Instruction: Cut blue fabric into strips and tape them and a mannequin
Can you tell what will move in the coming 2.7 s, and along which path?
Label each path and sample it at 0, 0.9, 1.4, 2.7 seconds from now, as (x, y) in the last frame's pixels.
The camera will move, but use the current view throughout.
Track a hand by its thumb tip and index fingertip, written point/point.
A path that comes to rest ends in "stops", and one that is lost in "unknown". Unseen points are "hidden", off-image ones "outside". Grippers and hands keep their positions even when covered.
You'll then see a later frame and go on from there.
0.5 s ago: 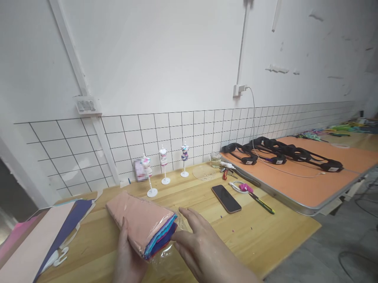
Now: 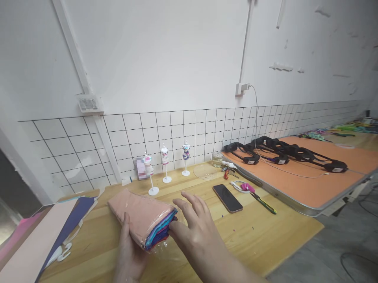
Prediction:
plastic pack of folded colored fabrics: (142, 216) (140, 213) (140, 213) (126, 241)
left hand: (133, 213)/(146, 203) (130, 210)/(146, 201) (132, 209)/(145, 200) (129, 235)/(138, 226)
right hand: (175, 221)/(172, 224) (174, 220)/(169, 223) (167, 218)/(164, 214) (150, 260)/(150, 269)

